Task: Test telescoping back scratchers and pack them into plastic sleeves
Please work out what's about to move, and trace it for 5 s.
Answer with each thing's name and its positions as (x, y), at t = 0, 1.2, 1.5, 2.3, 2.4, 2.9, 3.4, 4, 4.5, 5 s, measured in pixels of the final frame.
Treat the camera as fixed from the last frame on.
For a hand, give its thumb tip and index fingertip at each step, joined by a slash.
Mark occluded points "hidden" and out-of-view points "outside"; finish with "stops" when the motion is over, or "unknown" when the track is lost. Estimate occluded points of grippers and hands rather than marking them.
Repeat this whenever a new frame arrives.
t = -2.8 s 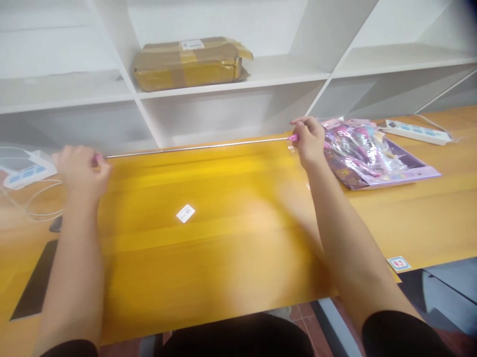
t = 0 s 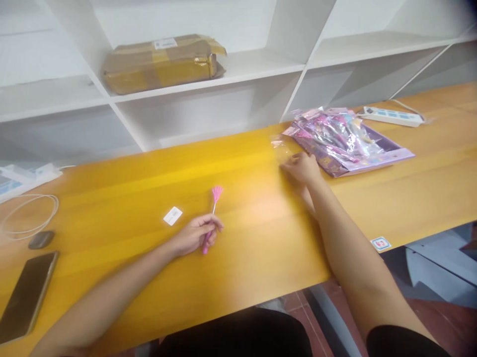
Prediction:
pink telescoping back scratcher: (212, 218) (209, 218) (210, 219) (223, 205) (224, 206) (226, 204) (224, 201) (217, 199) (203, 193) (201, 200)
clear plastic sleeve: hidden (199, 224) (203, 227) (176, 202) (174, 202) (183, 198) (181, 198) (176, 198) (162, 198) (169, 197)
left hand: (218, 225)/(220, 229) (221, 239)/(215, 247) (222, 238)/(226, 235) (185, 202)/(184, 205) (185, 202)/(184, 205) (194, 201)/(195, 200) (199, 202)/(199, 201) (201, 202)/(203, 203) (186, 195)/(189, 195) (194, 199)/(197, 201)

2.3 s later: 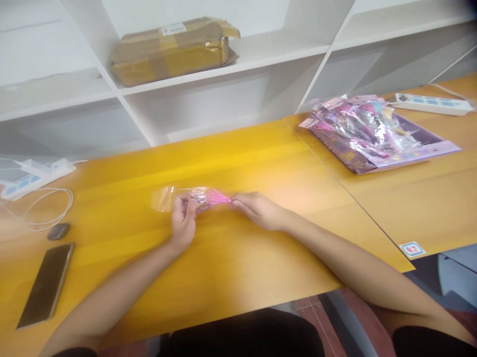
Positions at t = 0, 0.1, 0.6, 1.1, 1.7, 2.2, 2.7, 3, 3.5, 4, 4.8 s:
pink telescoping back scratcher: (234, 202) (235, 203) (236, 201) (234, 198) (227, 195) (212, 189) (209, 196) (211, 197) (200, 197) (195, 196) (198, 188)
clear plastic sleeve: (185, 199) (184, 199) (193, 195) (190, 195) (185, 194) (171, 194) (178, 194) (173, 195) (185, 192) (184, 190) (190, 181)
left hand: (194, 199)/(192, 201) (193, 198)/(192, 201) (203, 198)/(204, 197) (208, 198)/(208, 197) (210, 198)/(212, 199) (195, 191)/(197, 191) (203, 196)/(206, 198) (210, 199)/(211, 204) (212, 204)/(211, 208) (212, 204)/(211, 203) (217, 224)/(215, 227)
right hand: (234, 203)/(232, 212) (234, 202)/(236, 212) (234, 201)/(238, 210) (232, 196)/(231, 199) (225, 196)/(221, 183) (227, 193)/(229, 190) (226, 201)/(230, 201) (225, 202)/(226, 199) (224, 209)/(223, 202) (223, 218)/(218, 214) (223, 215)/(219, 210)

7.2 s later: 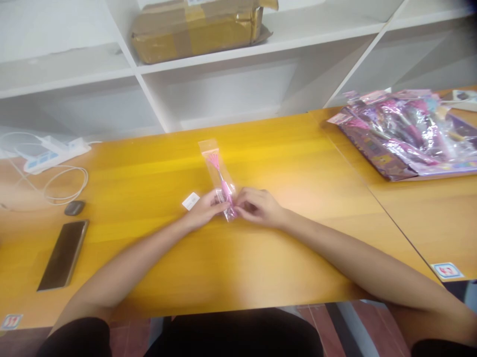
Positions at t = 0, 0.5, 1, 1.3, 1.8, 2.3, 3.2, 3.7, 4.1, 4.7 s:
clear plastic sleeve: (219, 178) (218, 177) (217, 173) (215, 172) (212, 173) (212, 171) (211, 171) (214, 173) (216, 175) (219, 176)
left hand: (231, 203)/(231, 198) (235, 217)/(232, 198) (236, 218)/(233, 198) (236, 216)/(231, 201) (232, 207)/(231, 198) (235, 209)/(234, 203) (234, 208)/(234, 199) (233, 209)/(233, 199) (235, 213)/(234, 202) (236, 212)/(233, 204)
right hand: (235, 209)/(237, 210) (235, 210)/(239, 211) (236, 209)/(240, 211) (235, 209)/(240, 209) (236, 201)/(239, 196) (231, 211)/(236, 216) (236, 205)/(235, 215) (239, 201)/(237, 213) (238, 206)/(234, 215) (237, 209)/(230, 215)

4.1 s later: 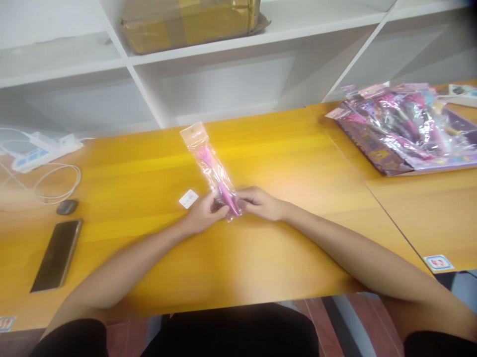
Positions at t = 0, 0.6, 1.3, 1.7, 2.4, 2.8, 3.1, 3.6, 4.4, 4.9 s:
pink telescoping back scratcher: (218, 181) (221, 184) (234, 216) (234, 217) (224, 195) (228, 203) (226, 218) (224, 224) (225, 231) (225, 233)
clear plastic sleeve: (213, 172) (215, 173) (235, 203) (235, 207) (222, 188) (225, 197) (224, 213) (222, 220) (223, 226) (224, 229)
small white and purple label card: (189, 198) (189, 198) (189, 198) (191, 201) (246, 168) (237, 171) (231, 183) (232, 178) (228, 176) (229, 169)
left hand: (232, 210)/(232, 199) (233, 209)/(230, 201) (229, 249)/(237, 243) (230, 251)/(238, 246) (229, 217)/(229, 214) (211, 181)/(210, 182) (208, 183)/(201, 165) (207, 178)/(206, 168) (202, 173)/(209, 180) (209, 179)/(203, 181)
right hand: (236, 204)/(231, 213) (234, 206)/(227, 212) (213, 192)/(209, 188) (186, 208)/(190, 196) (241, 155)/(235, 158) (226, 176)/(227, 179) (218, 190)/(222, 192) (215, 197)/(221, 179) (227, 178)/(216, 172) (229, 172)/(230, 170)

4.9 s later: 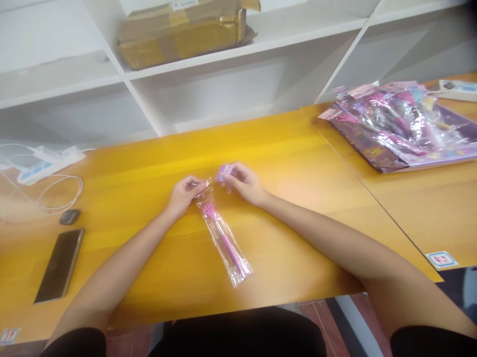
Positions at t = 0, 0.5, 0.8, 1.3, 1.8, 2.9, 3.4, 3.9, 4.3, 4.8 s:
small white and purple label card: (224, 174) (215, 183) (213, 185) (214, 184) (213, 187) (212, 189) (212, 189) (211, 195) (211, 198) (216, 194)
left hand: (206, 184)/(200, 186) (205, 184)/(206, 186) (205, 184)/(205, 187) (206, 185)/(205, 185) (206, 185)/(206, 186) (206, 185)/(206, 189) (206, 185)/(207, 187) (207, 186)/(207, 188) (206, 184)/(206, 187) (214, 197)/(214, 190)
right hand: (224, 177)/(226, 175) (219, 184)/(219, 188) (220, 184)/(212, 183) (222, 181)/(217, 176) (221, 185)/(210, 178) (218, 186)/(214, 185) (218, 188)/(215, 186) (215, 193)/(211, 192) (218, 196)/(211, 194) (218, 185)/(218, 186)

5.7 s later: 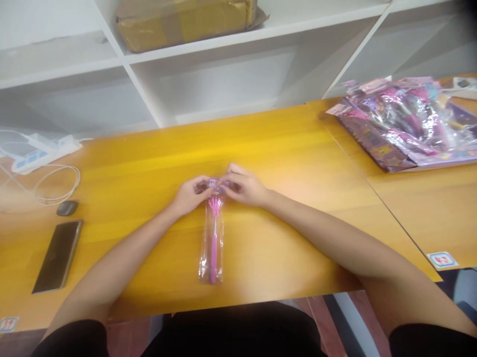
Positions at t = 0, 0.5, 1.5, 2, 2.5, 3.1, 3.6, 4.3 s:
pink telescoping back scratcher: (215, 237) (212, 235) (212, 240) (215, 239) (217, 237) (221, 236) (223, 235) (228, 204)
clear plastic sleeve: (213, 231) (211, 229) (212, 234) (215, 233) (217, 231) (220, 230) (222, 229) (224, 199)
small white and purple label card: (215, 185) (216, 185) (216, 186) (217, 186) (217, 185) (218, 185) (218, 184) (197, 168)
left hand: (217, 190)/(216, 185) (217, 189)/(216, 183) (218, 191)/(212, 188) (217, 190)/(211, 187) (216, 190)/(212, 186) (216, 190)/(213, 184) (213, 190)/(213, 183) (199, 172)/(197, 171)
right hand: (221, 186)/(216, 186) (220, 183)/(221, 185) (214, 191)/(220, 179) (215, 191)/(220, 182) (216, 191)/(218, 182) (219, 191)/(217, 180) (220, 192)/(217, 179) (220, 207)/(219, 199)

